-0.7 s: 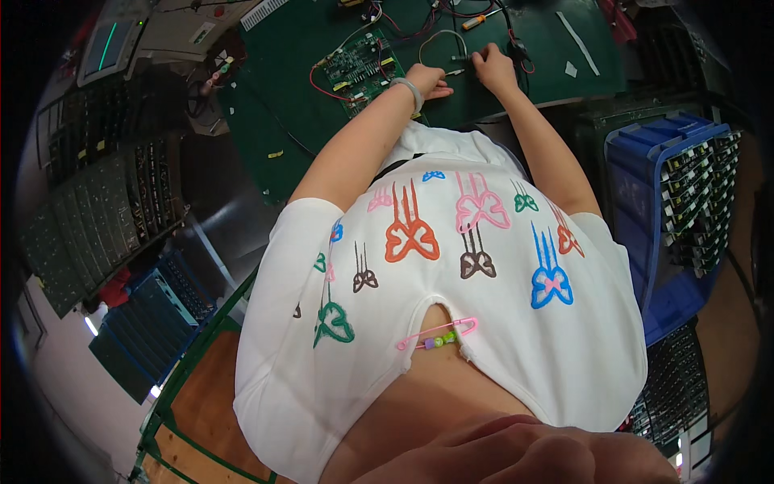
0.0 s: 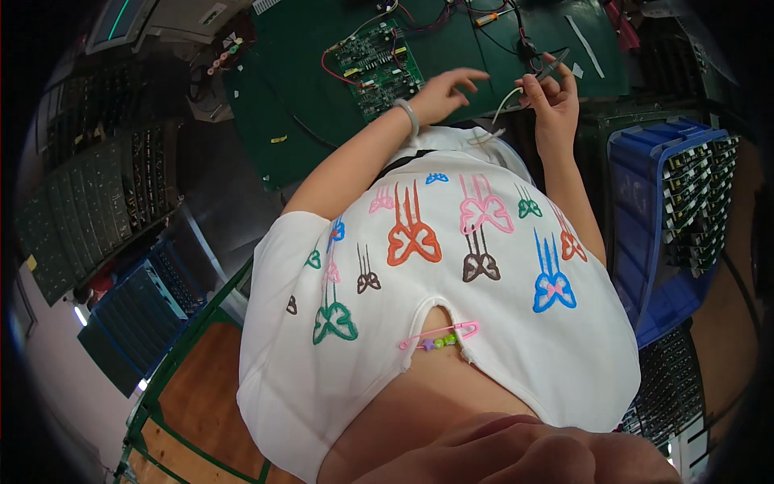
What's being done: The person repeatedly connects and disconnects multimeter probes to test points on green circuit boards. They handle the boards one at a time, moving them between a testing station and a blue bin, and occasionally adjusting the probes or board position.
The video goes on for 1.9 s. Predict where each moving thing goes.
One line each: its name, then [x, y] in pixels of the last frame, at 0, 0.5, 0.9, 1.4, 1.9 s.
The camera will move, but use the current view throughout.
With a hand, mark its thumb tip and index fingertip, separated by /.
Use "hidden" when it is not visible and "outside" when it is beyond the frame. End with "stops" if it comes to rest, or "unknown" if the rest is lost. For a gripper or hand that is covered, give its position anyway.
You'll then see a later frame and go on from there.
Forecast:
gray test probe with pale clip lead: [547, 70] [518, 92] [448, 134] [430, 140] [428, 140]
left hand: [469, 100]/[483, 80] [423, 153]/[430, 143] [383, 151]/[381, 145] [390, 141]/[384, 139] [391, 140]/[386, 139]
right hand: [527, 78]/[541, 63] [500, 93]/[515, 80] [430, 136]/[441, 132] [418, 145]/[408, 136] [419, 145]/[409, 135]

